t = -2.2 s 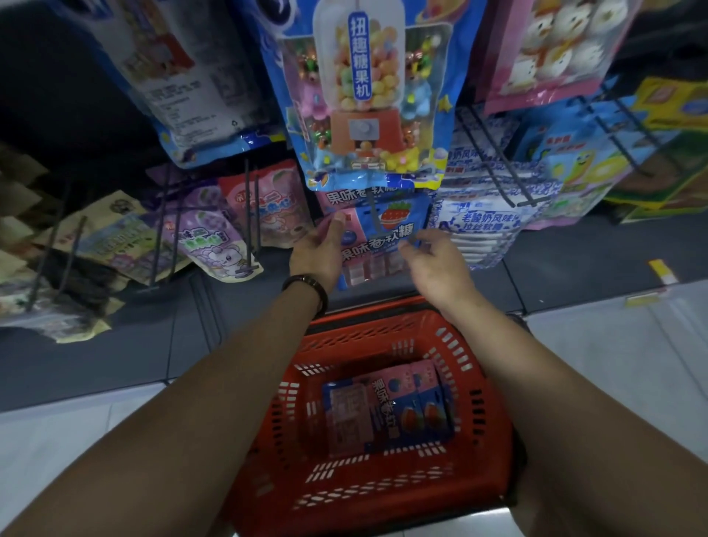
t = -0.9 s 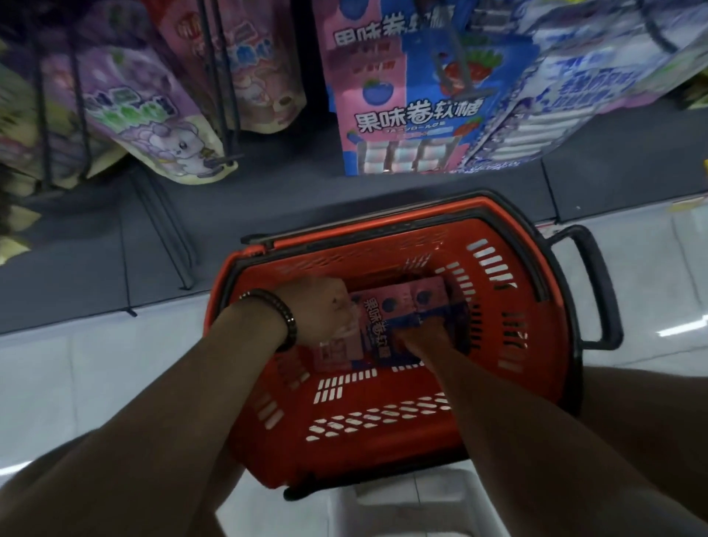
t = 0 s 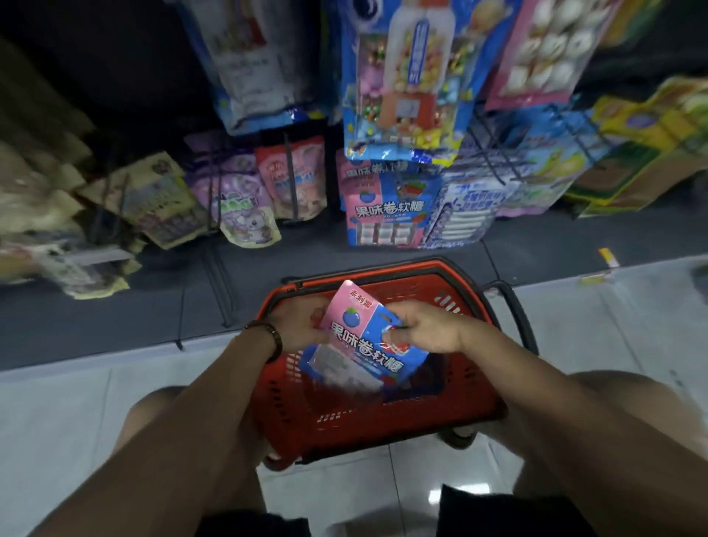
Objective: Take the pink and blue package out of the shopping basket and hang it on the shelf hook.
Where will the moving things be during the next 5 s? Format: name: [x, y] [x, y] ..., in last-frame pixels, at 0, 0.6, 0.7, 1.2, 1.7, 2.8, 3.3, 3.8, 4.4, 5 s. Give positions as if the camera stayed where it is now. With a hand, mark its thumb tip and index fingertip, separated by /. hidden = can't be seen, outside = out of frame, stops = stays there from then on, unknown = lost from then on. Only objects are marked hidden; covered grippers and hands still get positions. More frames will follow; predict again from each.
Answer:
pink and blue candy package: [363, 341] [410, 369] [419, 371] [430, 356] [436, 343] [414, 210] [415, 205] [410, 203] [399, 204] [399, 204]
pink and blue candy package: [412, 382] [412, 382] [412, 382] [412, 382] [412, 382] [412, 382] [412, 382] [412, 382] [412, 382] [384, 352]
left hand: [328, 342]/[336, 311] [354, 325]/[353, 314] [358, 320]/[348, 308] [394, 327]/[388, 296] [373, 291]/[371, 265] [375, 211]/[376, 220] [380, 201]/[378, 215] [369, 189]/[359, 201] [366, 311]/[369, 309] [366, 336]/[367, 334]
right hand: [383, 337]/[375, 335] [439, 334]/[432, 322] [445, 330]/[438, 318] [425, 345]/[402, 321] [464, 260]/[463, 238] [423, 206]/[421, 215] [430, 188]/[430, 217] [427, 189]/[434, 201] [408, 321]/[412, 332] [394, 360]/[434, 350]

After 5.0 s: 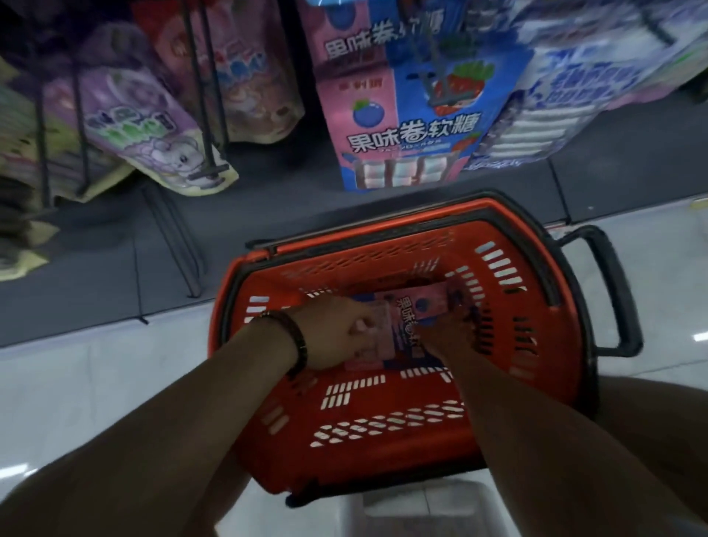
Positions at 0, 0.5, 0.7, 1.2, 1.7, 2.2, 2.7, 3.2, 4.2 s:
pink and blue candy package: [400, 326] [388, 324] [391, 333] [366, 373] [420, 321] [377, 326] [434, 241] [453, 138] [426, 132]
left hand: [374, 332]/[376, 322] [343, 319]/[342, 301] [346, 366]/[339, 304] [324, 403]/[330, 369] [455, 480]/[381, 400] [359, 388]/[359, 361] [366, 265]/[367, 254] [414, 152]/[401, 153] [374, 101]/[363, 140]
right hand: [413, 327]/[466, 310] [415, 325]/[413, 320] [424, 337]/[428, 342] [507, 389]/[492, 315] [443, 400]/[448, 356] [466, 310]/[469, 252] [485, 210]/[499, 188] [511, 126]/[499, 144] [484, 112]/[496, 113]

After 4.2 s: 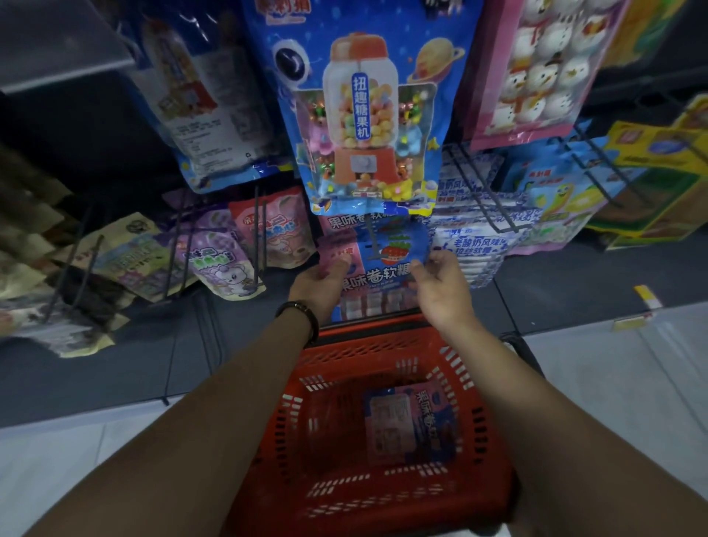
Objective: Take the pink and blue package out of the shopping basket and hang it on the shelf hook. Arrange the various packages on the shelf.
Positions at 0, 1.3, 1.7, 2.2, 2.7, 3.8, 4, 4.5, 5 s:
pink and blue candy package: [408, 423] [394, 414] [361, 428] [348, 421] [361, 402] [356, 336] [375, 305] [386, 282] [380, 277]
left hand: [347, 252]/[344, 271] [363, 401]/[361, 394] [345, 408]/[340, 392] [333, 421]/[329, 392] [325, 444]/[334, 427] [332, 364]/[331, 364] [354, 319]/[352, 312] [361, 284]/[366, 282] [349, 260]/[350, 264]
right hand: [411, 259]/[420, 259] [413, 396]/[413, 379] [371, 408]/[366, 398] [370, 374]/[356, 341] [387, 436]/[380, 407] [402, 343]/[411, 331] [414, 307]/[429, 297] [427, 270]/[431, 286] [418, 255]/[428, 276]

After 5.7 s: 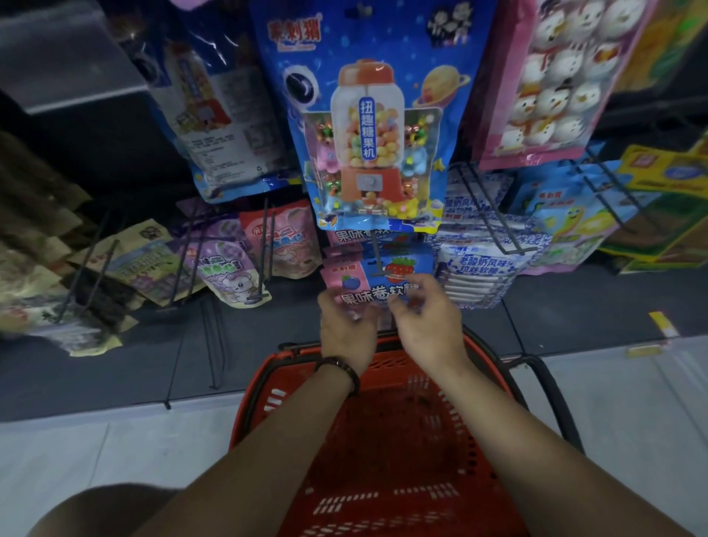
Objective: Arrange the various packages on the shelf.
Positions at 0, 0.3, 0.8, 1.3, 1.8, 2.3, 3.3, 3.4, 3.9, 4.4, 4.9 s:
pink and blue candy package: [378, 285] [378, 276] [373, 256] [377, 266] stops
white and blue yogurt candy package: [485, 267] [485, 267] [485, 267] [485, 267] [480, 249] [469, 228] [475, 249] stops
blue gumball machine candy bag: [368, 120] [368, 120] [368, 120] [368, 120] [368, 120] [368, 120] [366, 119] [366, 114] [361, 87] [362, 78] [339, 71]
left hand: [372, 304]/[348, 292] [381, 302]/[344, 261] [381, 281]/[338, 236] [420, 312]/[414, 294] [476, 296]/[479, 229] [474, 274]/[458, 213] [352, 238]/[364, 147] [344, 213]/[358, 99] [360, 165]/[358, 59] [357, 196]/[357, 119] outside
right hand: [391, 296]/[401, 280] [389, 291]/[403, 254] [387, 276]/[396, 237] [462, 287]/[462, 280] [484, 268]/[499, 235] [470, 241]/[487, 205] [416, 216]/[410, 108] [399, 197]/[406, 73] [389, 147]/[388, 31] [401, 166]/[391, 58] outside

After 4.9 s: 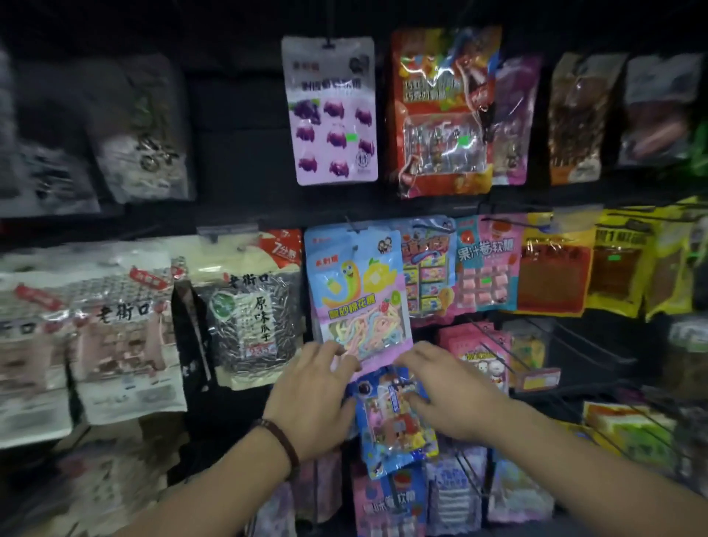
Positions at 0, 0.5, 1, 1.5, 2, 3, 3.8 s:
cream bag of black sunflower seeds: [248, 310] [248, 310] [248, 310] [251, 302] [251, 307] [256, 295] [249, 295]
white snack bag with storefront picture: [125, 338] [125, 338] [125, 338] [125, 338] [125, 338] [125, 338] [147, 339]
left hand: [353, 396]/[355, 366] [350, 317]/[347, 265] [348, 304]/[336, 251] [288, 335]/[293, 298] [251, 328]/[232, 266] [252, 322]/[243, 270] [160, 377]/[115, 278]
right hand: [404, 391]/[393, 359] [371, 311]/[354, 258] [372, 293]/[360, 253] [335, 315]/[330, 277] [255, 329]/[258, 264] [260, 322]/[259, 270] [130, 379]/[139, 280]

